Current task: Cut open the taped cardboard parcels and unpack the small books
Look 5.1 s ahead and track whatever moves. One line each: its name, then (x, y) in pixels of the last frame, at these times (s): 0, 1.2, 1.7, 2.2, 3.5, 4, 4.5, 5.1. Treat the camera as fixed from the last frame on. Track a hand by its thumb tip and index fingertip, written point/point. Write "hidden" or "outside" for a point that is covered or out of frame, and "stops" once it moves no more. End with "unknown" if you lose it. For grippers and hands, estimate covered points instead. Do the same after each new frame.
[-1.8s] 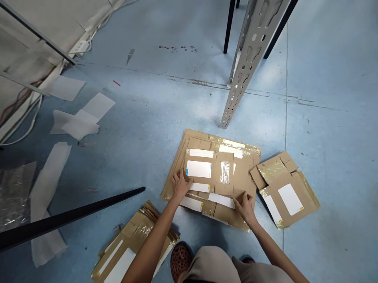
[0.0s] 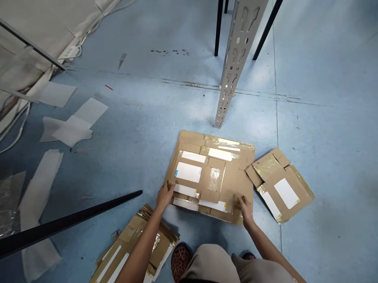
small flattened carton with blue-marked label: (199, 176) (193, 198) stops
bundle of small flattened cartons: (135, 250) (142, 253) (147, 251) (141, 260) (204, 171) (203, 172) (202, 161) (206, 164)
flattened carton with yellow tape and white labels: (280, 186) (280, 186) (280, 186) (280, 186) (280, 186) (280, 186) (280, 186) (286, 177)

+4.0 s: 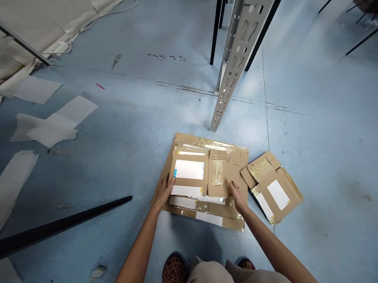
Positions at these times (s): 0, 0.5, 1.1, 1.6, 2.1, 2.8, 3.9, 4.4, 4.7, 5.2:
bundle of small flattened cartons: (200, 175) (198, 164) (204, 166) hidden hidden hidden hidden hidden hidden hidden
flattened carton with yellow tape and white labels: (272, 188) (272, 188) (279, 180) (213, 159) (205, 163) (206, 164) (207, 170) stops
right hand: (230, 181)/(230, 180) (238, 176)/(241, 175) (273, 192)/(274, 182) (223, 190)/(211, 178) (209, 187)/(206, 176) (226, 176)/(230, 166) unknown

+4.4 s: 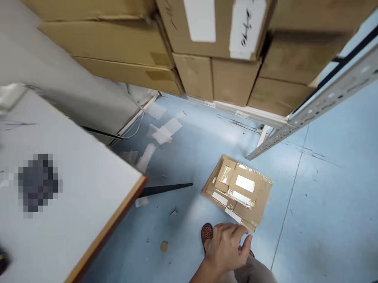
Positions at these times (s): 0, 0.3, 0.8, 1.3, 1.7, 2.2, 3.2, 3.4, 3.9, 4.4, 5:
left hand: (246, 237)/(247, 237) outside unknown

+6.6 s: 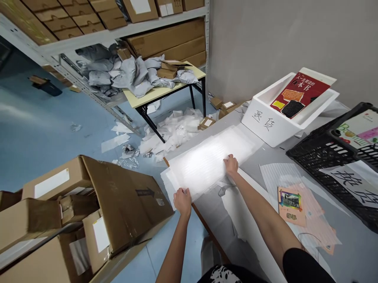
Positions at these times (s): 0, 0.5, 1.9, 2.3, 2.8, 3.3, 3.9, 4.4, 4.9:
small peach book with picture cover: (291, 206) (291, 206) (291, 206) (291, 206) (291, 206) (291, 206) (291, 206) (293, 203) (299, 206)
thin white foam sheet: (289, 193) (289, 193) (284, 174) (226, 165) (205, 165) (201, 167) (200, 164) stops
left hand: (187, 189)/(186, 192) (218, 184)/(212, 177) (270, 167)/(271, 169) (205, 166)/(202, 167) (186, 186)/(186, 188) (196, 189)/(200, 197) (203, 174)/(199, 164) (250, 180)/(249, 171) (300, 198)/(295, 195)
right hand: (226, 159)/(228, 156) (264, 180)/(270, 173) (300, 215)/(302, 216) (258, 193)/(260, 194) (233, 161)/(230, 159) (230, 159)/(224, 156) (230, 170)/(227, 164) (296, 220)/(306, 219) (312, 219)/(305, 213)

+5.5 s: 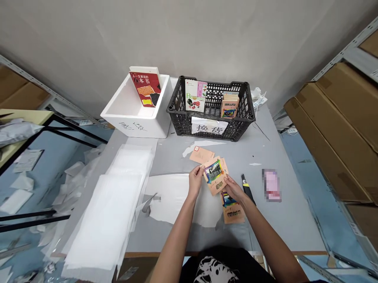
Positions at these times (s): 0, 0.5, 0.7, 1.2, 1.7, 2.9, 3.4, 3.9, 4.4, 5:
small peach book with picture cover: (216, 175) (213, 178) (214, 177) (212, 182) (208, 177) (214, 180) (205, 172) (202, 172) (212, 176) (219, 178)
left hand: (204, 166)/(206, 172) (202, 165)/(202, 173) (202, 167)/(200, 177) (212, 171)/(209, 169) (199, 173)/(202, 172) (204, 167)/(203, 176) (193, 166)/(198, 174) (192, 167)/(194, 175) (203, 173)/(203, 170) (209, 173)/(210, 177)
right hand: (224, 177)/(219, 173) (222, 179)/(215, 178) (223, 177)/(217, 176) (212, 168)/(215, 169) (218, 169)/(214, 171) (223, 161)/(219, 163) (215, 174)/(214, 182) (212, 176)/(213, 175) (217, 173)/(211, 171) (222, 172)/(218, 169)

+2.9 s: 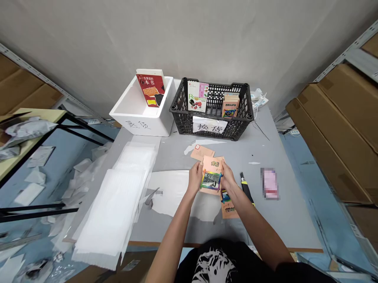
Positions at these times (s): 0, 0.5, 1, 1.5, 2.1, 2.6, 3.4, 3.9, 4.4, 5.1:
small peach book with picture cover: (211, 175) (203, 167) (201, 167) (209, 171) (216, 172) (217, 177) (219, 166) (199, 181) (197, 183) (195, 184)
left hand: (203, 163)/(202, 171) (193, 163)/(198, 170) (191, 162)/(194, 170) (201, 169)/(202, 166) (207, 169)/(208, 173) (211, 157)/(206, 165) (210, 176)/(208, 188) (192, 189)/(194, 199) (199, 189)/(201, 190) (205, 184)/(209, 186)
right hand: (221, 158)/(217, 160) (213, 170)/(212, 177) (210, 171)/(211, 172) (215, 169)/(210, 167) (219, 168)/(217, 165) (219, 170)/(215, 167) (225, 161)/(223, 161) (207, 182)/(206, 183) (215, 191)/(217, 187) (230, 196)/(227, 194)

